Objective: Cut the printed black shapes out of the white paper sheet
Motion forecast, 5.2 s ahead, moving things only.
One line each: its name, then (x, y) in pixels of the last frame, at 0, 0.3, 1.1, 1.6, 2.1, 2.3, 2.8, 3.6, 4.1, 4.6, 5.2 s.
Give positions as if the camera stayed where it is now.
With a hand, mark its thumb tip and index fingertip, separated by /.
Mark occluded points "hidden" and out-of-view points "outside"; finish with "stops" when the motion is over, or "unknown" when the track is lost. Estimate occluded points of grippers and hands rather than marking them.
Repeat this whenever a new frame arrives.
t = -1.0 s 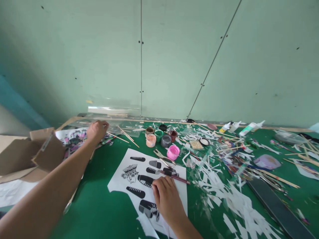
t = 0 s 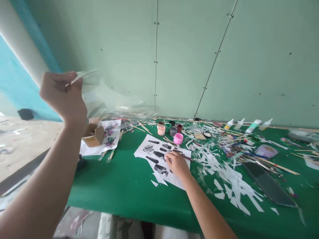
large clear plastic sheet: (110, 100) (102, 92) (80, 129) (119, 189) (126, 186) (126, 186) (126, 186) (126, 186) (133, 177) (134, 174) (132, 180)
dark red craft knife: (184, 157) (184, 157) (184, 157) (174, 149) (177, 147) (177, 147) (175, 146) (175, 146) (175, 147) (170, 143) (147, 136)
left hand: (78, 81)/(70, 78) (61, 68)/(53, 69) (73, 136)/(52, 147) (112, 235)/(119, 232) (102, 232)/(107, 231) (89, 233)/(103, 226) (100, 211)/(104, 202) (104, 203)/(110, 194) (132, 146)/(127, 140) (131, 148)/(132, 141) (131, 148)/(130, 138)
right hand: (167, 156)/(164, 158) (160, 159)/(159, 155) (166, 158)/(164, 154) (178, 155)/(176, 155) (182, 153)/(181, 153) (181, 152)/(180, 152) (178, 152)/(177, 150) (178, 152)/(176, 149) (177, 152)/(176, 150) (169, 149)/(167, 147) (149, 142)/(147, 142)

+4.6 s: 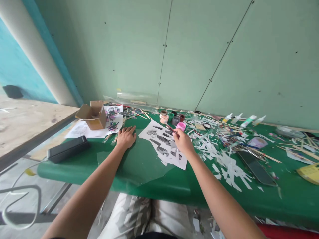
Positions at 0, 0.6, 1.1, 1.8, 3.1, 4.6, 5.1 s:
large clear plastic sheet: (136, 158) (134, 163) (134, 164) (133, 166) (132, 166) (129, 161) (126, 161)
dark red craft knife: (172, 130) (148, 122) (155, 119) (140, 136) (138, 139) (141, 150) (144, 160)
left hand: (134, 133)/(135, 126) (134, 133)/(132, 123) (135, 132)/(135, 132) (135, 132)/(136, 134) (133, 131)/(135, 132) (126, 127)/(128, 129) (121, 125)/(123, 127)
right hand: (173, 135)/(170, 133) (153, 128)/(151, 128) (155, 127)/(155, 126) (143, 140)/(144, 137) (142, 141)/(141, 139) (148, 155)/(146, 154) (153, 165)/(152, 165)

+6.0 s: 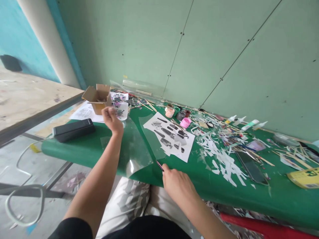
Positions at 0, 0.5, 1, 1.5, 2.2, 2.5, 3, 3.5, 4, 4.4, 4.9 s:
large clear plastic sheet: (130, 147) (128, 145) (128, 139) (139, 129) (136, 129) (135, 121) (138, 72) (144, 86) stops
dark red craft knife: (159, 165) (173, 154) (161, 115) (171, 78) (167, 94) (174, 90) (186, 100) (184, 112) (194, 107) (202, 130) (199, 131)
left hand: (107, 107)/(111, 111) (110, 107)/(113, 110) (115, 100)/(113, 100) (118, 92)/(115, 89) (122, 127)/(110, 120) (130, 117)/(125, 115) (137, 79)/(128, 76) (146, 119)/(145, 111) (155, 122)/(158, 117) (150, 123)/(147, 127) (143, 122)/(144, 127)
right hand: (167, 173)/(164, 170) (158, 164)/(159, 156) (151, 145)/(152, 153) (165, 122)/(163, 129) (161, 129)/(158, 131) (171, 124)/(166, 127) (174, 133)/(171, 136) (174, 135)/(174, 138) (173, 130)/(169, 133) (199, 139)/(196, 138) (188, 138)/(185, 136)

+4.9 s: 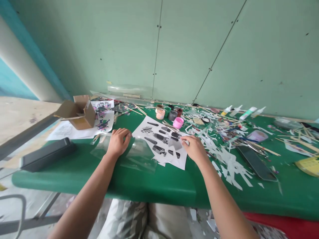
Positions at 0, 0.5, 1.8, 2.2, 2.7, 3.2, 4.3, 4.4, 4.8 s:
white paper sheet with printed black shapes: (163, 141) (163, 141) (162, 140) (161, 137) (166, 121) (168, 121) (161, 141) stops
narrow clear plastic strip: (130, 153) (127, 153) (113, 144) (115, 147) (126, 153) (127, 154) (133, 154) (133, 154) (130, 157)
dark red craft knife: (186, 141) (202, 152) stops
left hand: (129, 133)/(131, 139) (127, 134)/(129, 138) (104, 131)/(104, 136) (104, 133)/(104, 137) (124, 136)/(126, 140) (129, 137)/(135, 135) (132, 133)/(134, 131) (132, 135)/(134, 133) (131, 132)/(133, 129)
right hand: (182, 142)/(179, 140) (171, 150)/(169, 150) (184, 158)/(180, 158) (155, 157)/(157, 142) (173, 136)/(173, 142) (178, 135)/(179, 143) (171, 141)/(166, 142) (176, 138)/(174, 137) (176, 139)/(175, 142)

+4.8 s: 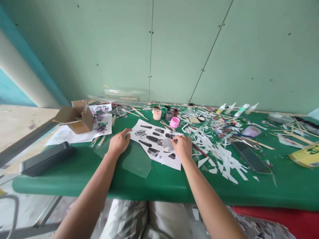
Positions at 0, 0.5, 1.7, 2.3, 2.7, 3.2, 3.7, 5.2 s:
narrow clear plastic strip: (128, 157) (122, 159) (115, 157) (114, 157) (110, 158) stops
small black paper cutout: hidden (169, 136) (169, 135) (162, 145) (136, 164) (131, 170) stops
left hand: (129, 134)/(131, 131) (126, 155)/(127, 147) (114, 171)/(121, 162) (129, 166)/(122, 162) (126, 168)/(128, 163) (123, 171)/(128, 164) (128, 171)/(128, 164) (128, 176)/(128, 164)
right hand: (173, 138)/(172, 141) (172, 137)/(172, 137) (172, 139)/(172, 142) (164, 141)/(164, 144) (141, 154)/(141, 159) (133, 160)/(134, 164) (135, 161)/(134, 165) (133, 167)/(135, 160)

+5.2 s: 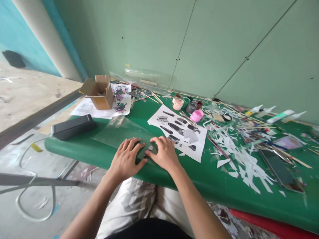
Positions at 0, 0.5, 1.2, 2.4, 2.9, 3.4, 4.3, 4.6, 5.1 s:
white paper sheet with printed black shapes: (179, 130) (179, 130) (179, 130) (182, 123) (180, 129) (178, 132) (168, 134) stops
narrow clear plastic strip: (127, 137) (127, 137) (127, 137) (144, 126) (129, 131) (112, 128) (140, 122) (138, 124) (135, 124)
small black paper cutout: (148, 152) (147, 154) (148, 154) (161, 143) (149, 142) (153, 141) (160, 138) stops
left hand: (144, 157)/(144, 146) (147, 165)/(144, 145) (147, 165)/(144, 146) (158, 141)/(157, 134) (147, 149)/(143, 137) (103, 133)/(105, 131) (158, 137)/(161, 137) (157, 136)/(158, 136) (155, 136)/(155, 136)
right hand: (149, 149)/(151, 143) (149, 146)/(151, 143) (163, 143)/(157, 141) (186, 134)/(184, 135) (185, 143)/(182, 142) (183, 147)/(180, 145) (184, 149)/(180, 142) (197, 144)/(194, 139) (198, 139)/(198, 134)

